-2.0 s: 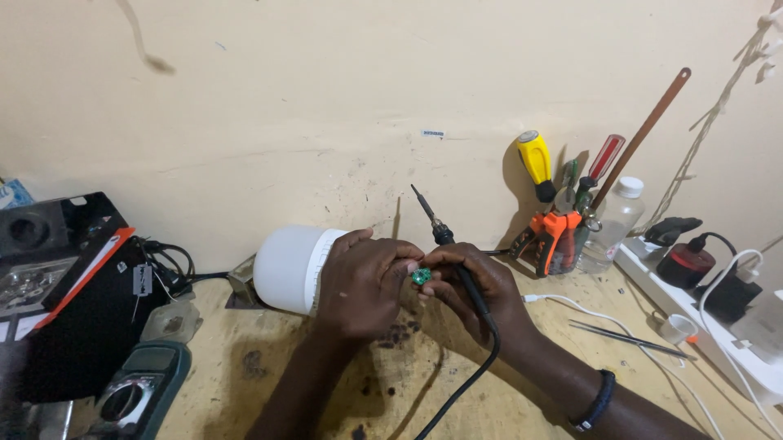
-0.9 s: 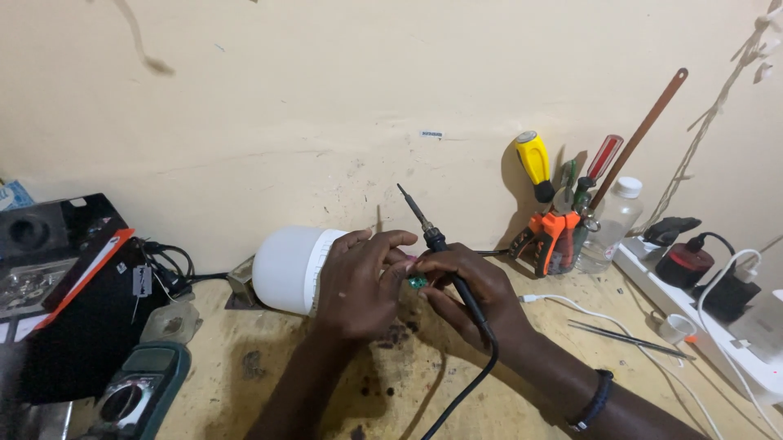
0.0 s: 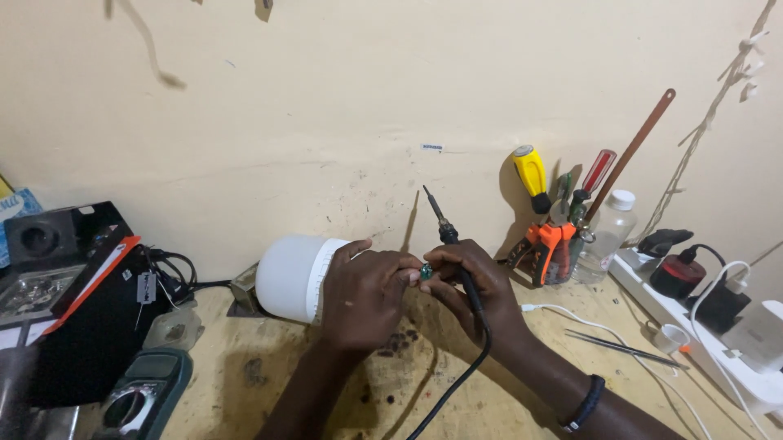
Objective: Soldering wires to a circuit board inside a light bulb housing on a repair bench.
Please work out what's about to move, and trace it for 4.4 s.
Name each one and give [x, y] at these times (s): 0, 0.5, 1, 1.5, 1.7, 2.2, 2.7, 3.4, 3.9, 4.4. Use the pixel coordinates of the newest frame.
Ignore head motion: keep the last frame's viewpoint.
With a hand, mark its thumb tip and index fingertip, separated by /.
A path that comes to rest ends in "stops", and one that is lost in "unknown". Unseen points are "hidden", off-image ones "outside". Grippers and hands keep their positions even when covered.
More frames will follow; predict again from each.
small round green circuit board: [426, 271] [426, 269] [425, 270] [425, 272] [424, 272] [423, 274] [420, 270] [418, 273] [415, 273] [411, 264]
left hand: [416, 268]/[417, 266] [414, 269]/[415, 267] [412, 272]/[412, 269] [413, 274]/[413, 272] [411, 272]/[412, 270] [412, 274]/[412, 272] [414, 275]/[420, 256] [409, 278]/[419, 257] [404, 281]/[420, 265] [401, 271]/[411, 251]
right hand: [425, 281]/[429, 255] [428, 275]/[428, 257] [427, 275]/[427, 259] [427, 277]/[426, 261] [425, 278]/[426, 261] [424, 279]/[424, 262] [422, 284]/[424, 269] [423, 283]/[422, 268] [422, 281]/[420, 266] [441, 264]/[429, 259]

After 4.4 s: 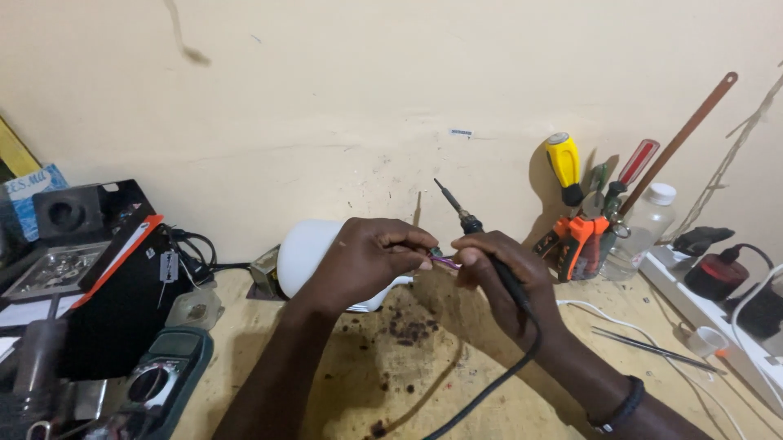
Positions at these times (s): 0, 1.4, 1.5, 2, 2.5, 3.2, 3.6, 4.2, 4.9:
black soldering iron: [483, 242] [362, 317] [360, 317] [359, 317] [357, 317] [356, 317] [378, 308] [516, 221] [516, 225]
small round green circuit board: [436, 253] [415, 231] [415, 230] [414, 232] [415, 233] [417, 232] [417, 233] stops
left hand: [425, 260]/[436, 240] [409, 240]/[417, 226] [409, 237]/[417, 224] [409, 239]/[417, 227] [410, 240]/[417, 228] [412, 240]/[419, 228] [410, 240]/[417, 230] [409, 249]/[420, 228] [413, 249]/[422, 228]
right hand: [468, 254]/[455, 248] [346, 313]/[344, 332] [345, 314]/[340, 335] [344, 315]/[338, 334] [340, 316]/[337, 343] [340, 317]/[334, 337] [375, 298]/[373, 320] [524, 204]/[512, 212] [518, 214]/[508, 216]

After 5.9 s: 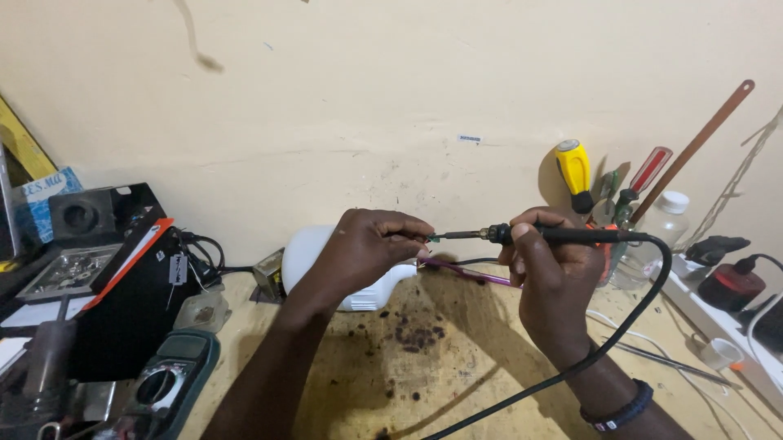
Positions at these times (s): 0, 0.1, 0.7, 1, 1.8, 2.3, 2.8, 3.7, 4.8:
black soldering iron: [522, 233] [523, 235] [524, 237] [525, 235] [481, 225] [520, 227] [549, 224] [527, 238] [524, 242]
small round green circuit board: [433, 238] [433, 239] [432, 238] [433, 237] [436, 253] [437, 252] [437, 259] [437, 266] [436, 267]
right hand: [521, 228]/[513, 224] [520, 228]/[512, 226] [520, 232]/[515, 227] [524, 227]/[520, 222] [445, 269]/[461, 214] [505, 224]/[502, 213] [562, 216]/[549, 215] [523, 236]/[515, 226] [518, 244]/[508, 229]

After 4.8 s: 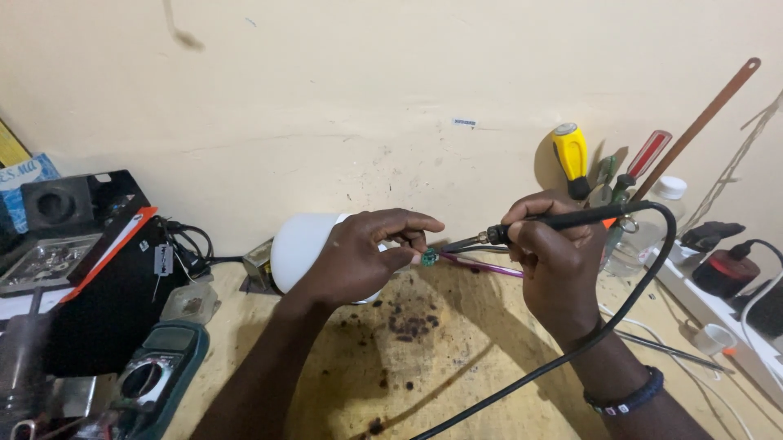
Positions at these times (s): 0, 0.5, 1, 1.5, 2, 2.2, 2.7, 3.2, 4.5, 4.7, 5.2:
black soldering iron: [520, 230] [518, 230] [517, 231] [554, 201] [478, 224] [464, 228] [477, 226] [520, 203] [525, 241] stops
small round green circuit board: [429, 257] [427, 258] [427, 257] [427, 254] [428, 251] [429, 254] [438, 244] [437, 238] [433, 232] stops
left hand: [415, 253]/[439, 222] [413, 254]/[440, 226] [412, 255]/[438, 226] [413, 245]/[439, 221] [415, 251]/[427, 190] [413, 253]/[427, 197] [416, 249]/[433, 214] [428, 250]/[435, 223] [425, 240]/[426, 218] stops
right hand: [514, 232]/[504, 217] [510, 233]/[501, 221] [508, 235]/[501, 222] [551, 199]/[550, 189] [431, 263]/[450, 218] [428, 266]/[441, 221] [444, 256]/[453, 214] [511, 207]/[502, 177] [512, 239]/[500, 224] [509, 237]/[500, 224] [509, 232]/[501, 222]

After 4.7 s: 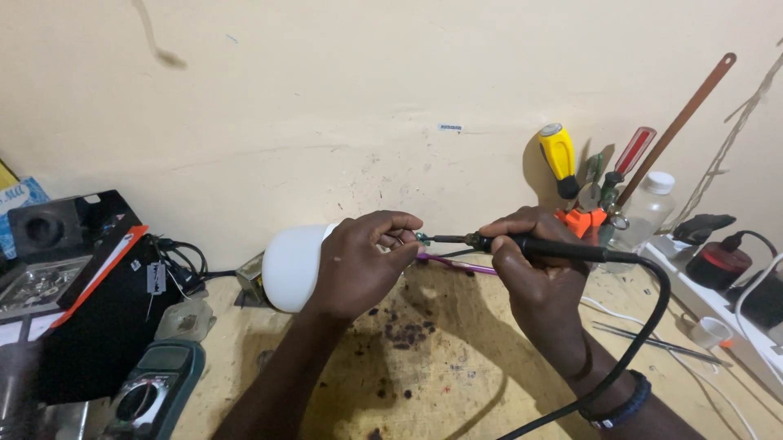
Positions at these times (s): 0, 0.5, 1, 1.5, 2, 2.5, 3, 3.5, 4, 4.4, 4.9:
black soldering iron: [510, 244] [510, 246] [510, 246] [508, 249] [505, 251] [513, 246] [508, 206] [460, 228] stops
small round green circuit board: [422, 238] [422, 240] [422, 240] [422, 240] [422, 241] [421, 241] [422, 241] [427, 251] [429, 258] stops
left hand: [415, 246]/[415, 223] [416, 245]/[415, 225] [415, 248]/[418, 226] [414, 247]/[417, 226] [413, 248]/[416, 225] [411, 246]/[416, 224] [419, 250]/[424, 224] [425, 260]/[427, 237] [424, 266]/[419, 246] [423, 263]/[423, 258] [420, 263]/[426, 262]
right hand: [497, 241]/[487, 228] [496, 236]/[487, 226] [496, 231]/[487, 229] [494, 236]/[483, 230] [493, 236]/[478, 234] [502, 231]/[491, 226] [501, 205]/[494, 186] [424, 267]/[434, 219] [440, 252]/[443, 217] [439, 253]/[443, 221] [440, 256]/[440, 223]

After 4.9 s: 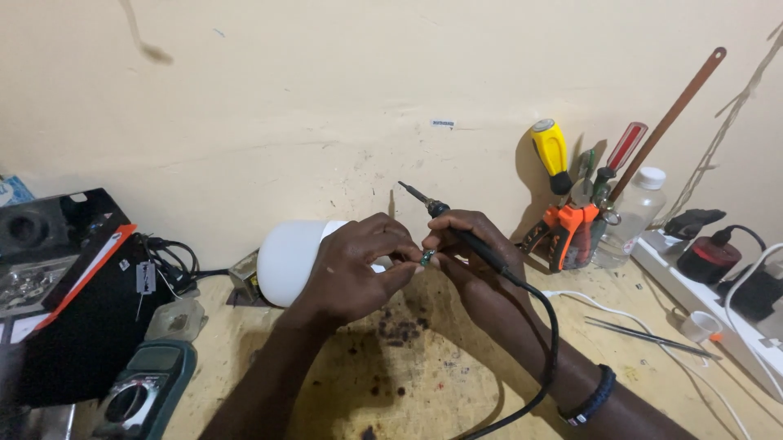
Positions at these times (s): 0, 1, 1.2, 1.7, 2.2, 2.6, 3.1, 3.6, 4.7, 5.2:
left hand: [413, 260]/[419, 259] [413, 260]/[423, 258] [414, 259]/[422, 255] [413, 254]/[419, 251] [418, 249]/[416, 254] [414, 247]/[416, 249] [401, 235]/[411, 239] [337, 224]/[337, 212] [407, 256]/[409, 269] [406, 256]/[407, 265]
right hand: [434, 253]/[433, 219] [422, 252]/[423, 231] [421, 250]/[423, 227] [431, 248]/[427, 222] [436, 248]/[428, 222] [432, 253]/[428, 225] [433, 251]/[430, 224] [431, 250]/[427, 222] [441, 247]/[432, 225] [435, 255]/[430, 229]

